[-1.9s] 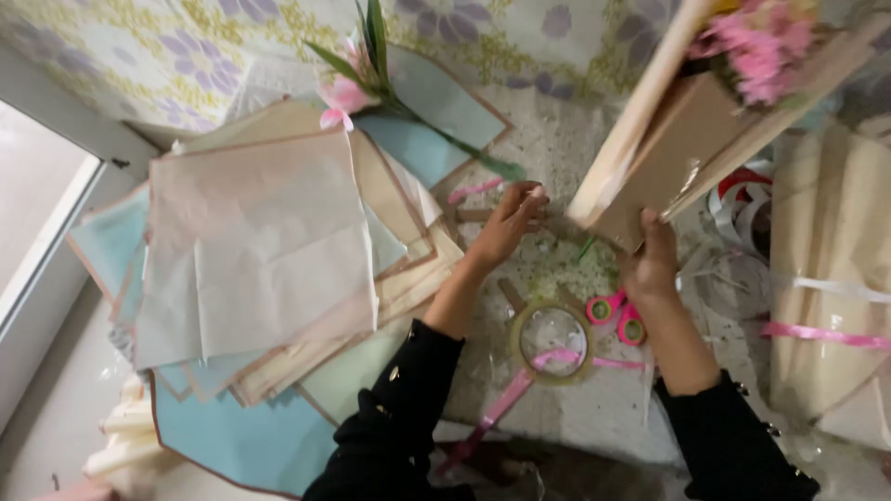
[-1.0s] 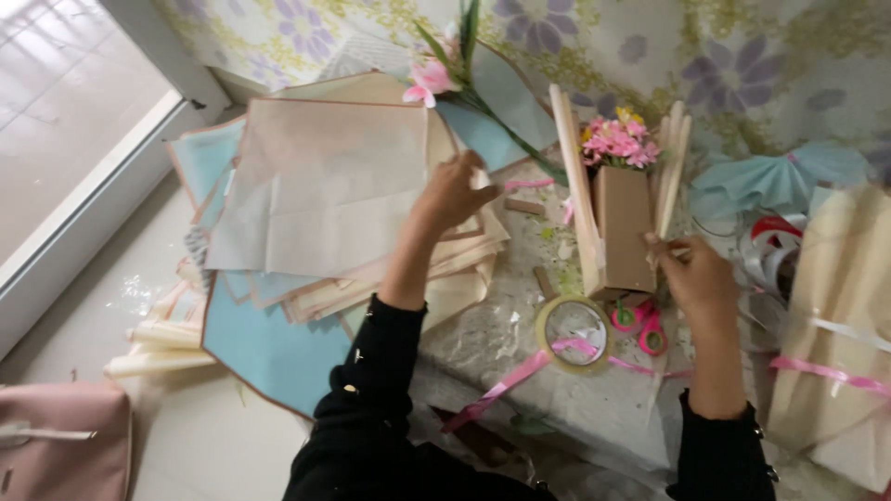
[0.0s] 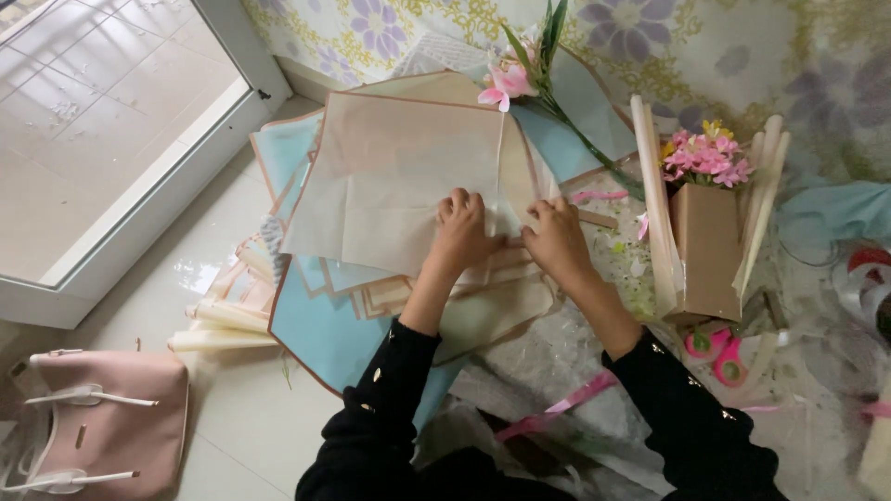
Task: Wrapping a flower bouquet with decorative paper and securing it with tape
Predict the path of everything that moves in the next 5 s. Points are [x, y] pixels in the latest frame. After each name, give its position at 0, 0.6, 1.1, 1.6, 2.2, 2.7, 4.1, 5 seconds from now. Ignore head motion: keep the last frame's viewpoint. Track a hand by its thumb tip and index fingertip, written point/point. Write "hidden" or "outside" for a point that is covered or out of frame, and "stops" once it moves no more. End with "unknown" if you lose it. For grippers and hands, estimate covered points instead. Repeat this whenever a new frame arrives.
pale pink wrapping sheet with rose-gold border: [397, 185] [397, 185] [397, 185] [397, 185] [397, 185] [397, 185] [397, 185] [422, 167]
roll of clear tape: [631, 353] [631, 353] [631, 353] [631, 353] [631, 353] [631, 350] [601, 263] [601, 263]
left hand: [510, 242]/[476, 211] [564, 271]/[533, 213] [515, 208]/[508, 184] [547, 255]/[532, 188] [536, 252]/[515, 209] [624, 324]/[619, 311] [509, 236]/[506, 236] [467, 218]/[470, 212]
right hand: [524, 228]/[531, 211] [553, 214]/[562, 189] [561, 240]/[560, 225] [540, 245]/[529, 222] [669, 237]/[676, 214] [740, 243]/[749, 232] [520, 215]/[520, 214] [581, 180]/[590, 175]

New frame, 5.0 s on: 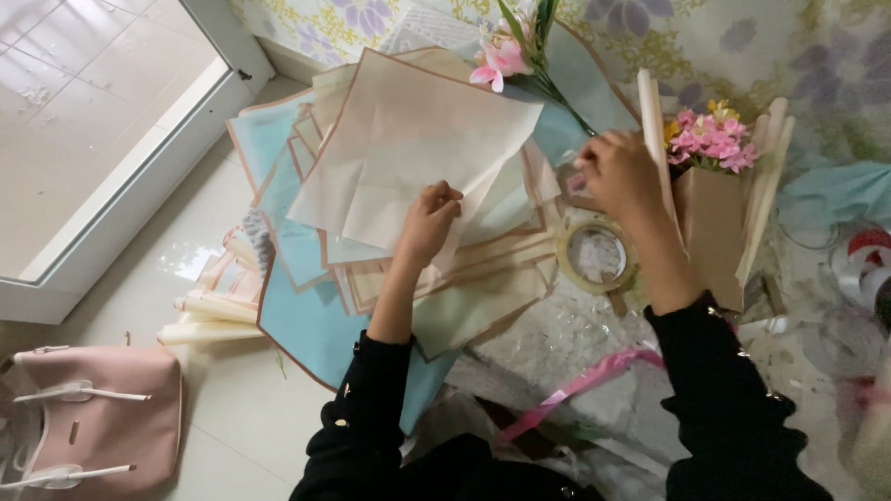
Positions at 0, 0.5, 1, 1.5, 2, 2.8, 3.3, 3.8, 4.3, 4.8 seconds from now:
pale pink wrapping sheet with rose-gold border: [411, 156] [419, 155] [421, 162] [418, 158] [417, 164] [428, 161] [431, 174] [424, 169] [426, 161] [445, 162]
left hand: [459, 208]/[462, 202] [488, 212]/[489, 216] [474, 259]/[484, 229] [483, 243]/[493, 222] [480, 249]/[488, 216] [348, 190]/[329, 174] [360, 189]/[353, 186] [337, 182]/[334, 186] [332, 154]/[322, 159] [391, 174]/[366, 145]
right hand: [577, 166]/[586, 161] [563, 357]/[553, 334] [517, 268]/[508, 251] [498, 262]/[501, 262] [553, 335]/[566, 330] [408, 191]/[404, 183] [376, 161]/[377, 154] [507, 98]/[513, 99] [533, 354]/[514, 325] [496, 284]/[494, 273]

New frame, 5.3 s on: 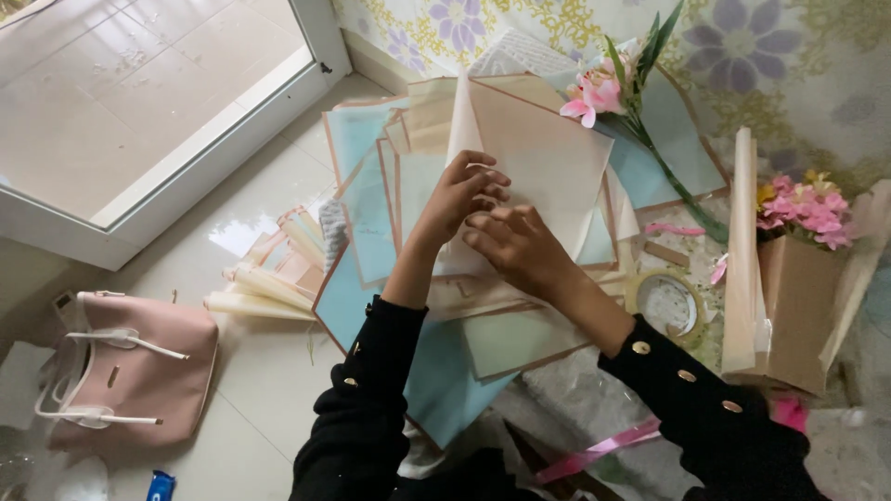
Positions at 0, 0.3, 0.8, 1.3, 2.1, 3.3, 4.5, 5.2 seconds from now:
pale pink wrapping sheet with rose-gold border: [529, 181] [522, 188] [529, 178] [531, 177] [538, 187] [539, 184] [498, 180] [498, 173]
left hand: [491, 176]/[493, 161] [447, 203]/[444, 188] [493, 262]/[487, 254] [486, 255]/[484, 250] [504, 155]/[503, 154] [506, 166]/[507, 174] [554, 299]/[544, 234] [543, 257]/[537, 249]
right hand: [481, 239]/[474, 240] [481, 231]/[484, 234] [516, 234]/[517, 238] [521, 237]/[519, 241] [517, 212]/[512, 185] [506, 235]/[514, 234] [617, 369]/[620, 359] [616, 286]/[616, 284]

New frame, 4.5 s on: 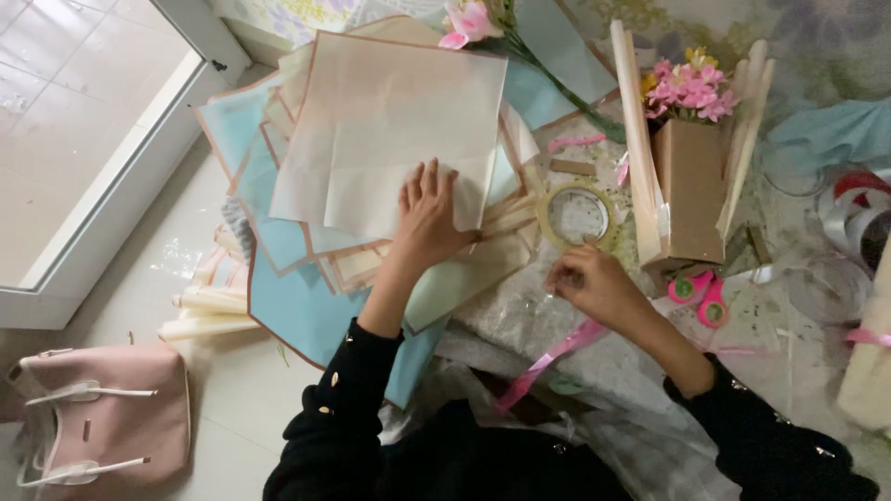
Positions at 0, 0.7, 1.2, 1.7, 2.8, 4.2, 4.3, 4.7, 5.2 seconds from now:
pale pink wrapping sheet with rose-gold border: [394, 136] [391, 128] [389, 123] [378, 123] [163, 81] [571, 68] [563, 85] [535, 120] [530, 121]
left hand: [481, 241]/[456, 180] [458, 203]/[452, 196] [438, 189]/[435, 187] [403, 165]/[398, 171] [42, 67]/[67, 42] [502, 137]/[502, 121] [503, 155]/[499, 134] [515, 174]/[518, 155] [511, 202]/[525, 185]
right hand: [552, 292]/[552, 282] [530, 212]/[531, 211] [478, 169]/[442, 147] [481, 184]/[472, 165] [396, 181]/[408, 124] [634, 71]/[684, 9] [598, 97]/[630, 30] [532, 150]/[543, 123] [540, 155]/[546, 144]

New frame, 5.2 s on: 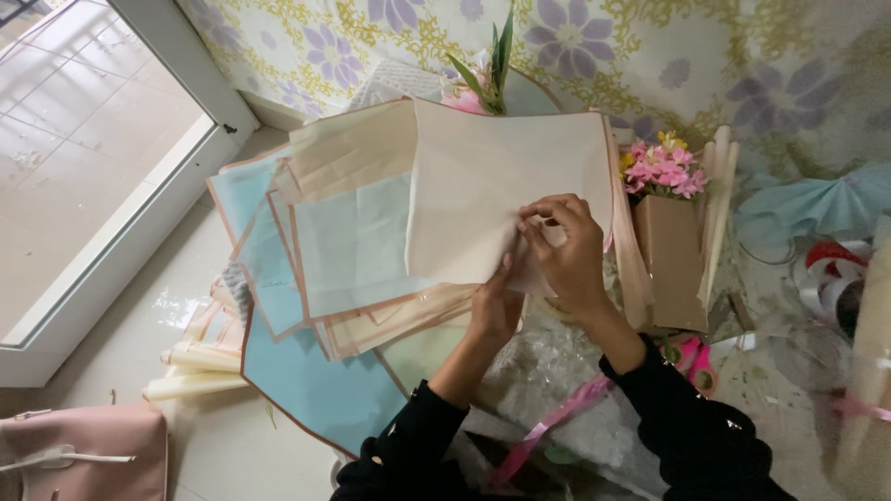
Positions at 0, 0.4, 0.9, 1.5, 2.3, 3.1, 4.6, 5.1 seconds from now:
pale pink wrapping sheet with rose-gold border: [508, 192] [486, 228] [495, 219] [500, 226] [493, 237] [492, 230] [498, 178] [494, 155]
left hand: [493, 263]/[507, 247] [391, 190]/[444, 189] [442, 181]/[437, 173] [431, 193]/[424, 171] [433, 213]/[427, 173] [428, 215]/[429, 186] [479, 91]/[453, 91] [468, 43]/[465, 59]
right hand: [517, 225]/[521, 215] [526, 253]/[528, 241] [514, 287]/[517, 288] [547, 371]/[532, 352] [512, 213]/[513, 192] [510, 202]/[514, 192] [558, 362]/[540, 332] [596, 263]/[597, 252]

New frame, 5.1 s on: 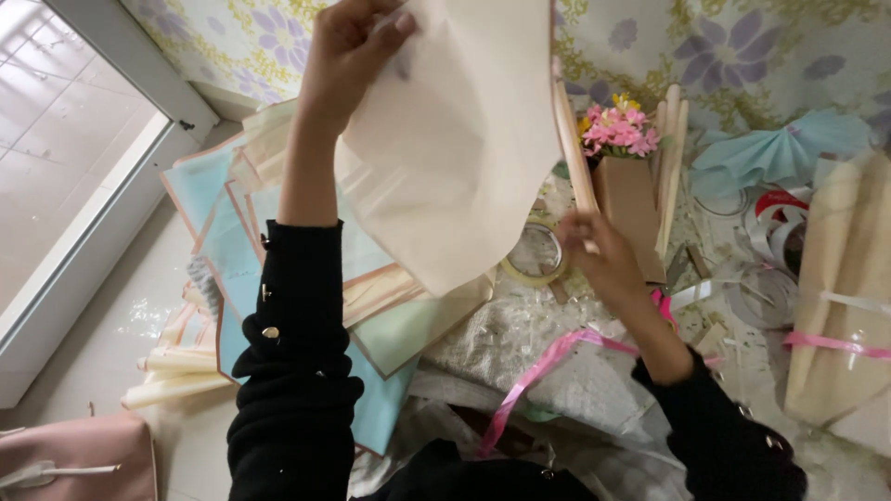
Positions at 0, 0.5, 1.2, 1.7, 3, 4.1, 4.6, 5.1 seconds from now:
flower bouquet in cardboard box with cream paper: [628, 206] [628, 206] [628, 206] [628, 206] [628, 206] [646, 187] [667, 141] [643, 70]
pale pink wrapping sheet with rose-gold border: [448, 132] [451, 147] [435, 104] [507, 111] [513, 109] [873, 80] [767, 126] [744, 143]
left hand: [409, 18]/[409, 35] [386, 44]/[381, 55] [321, 8]/[323, 26] [379, 6]/[373, 32] [406, 147]/[402, 142] [614, 216]/[581, 192] [598, 196]/[553, 147] [569, 184]/[520, 105]
right hand: [561, 234]/[562, 224] [576, 125]/[577, 121] [556, 200]/[543, 202] [619, 130]/[627, 106] [568, 232]/[589, 207] [829, 199]/[834, 192] [806, 213]/[796, 180] [770, 217]/[778, 196]

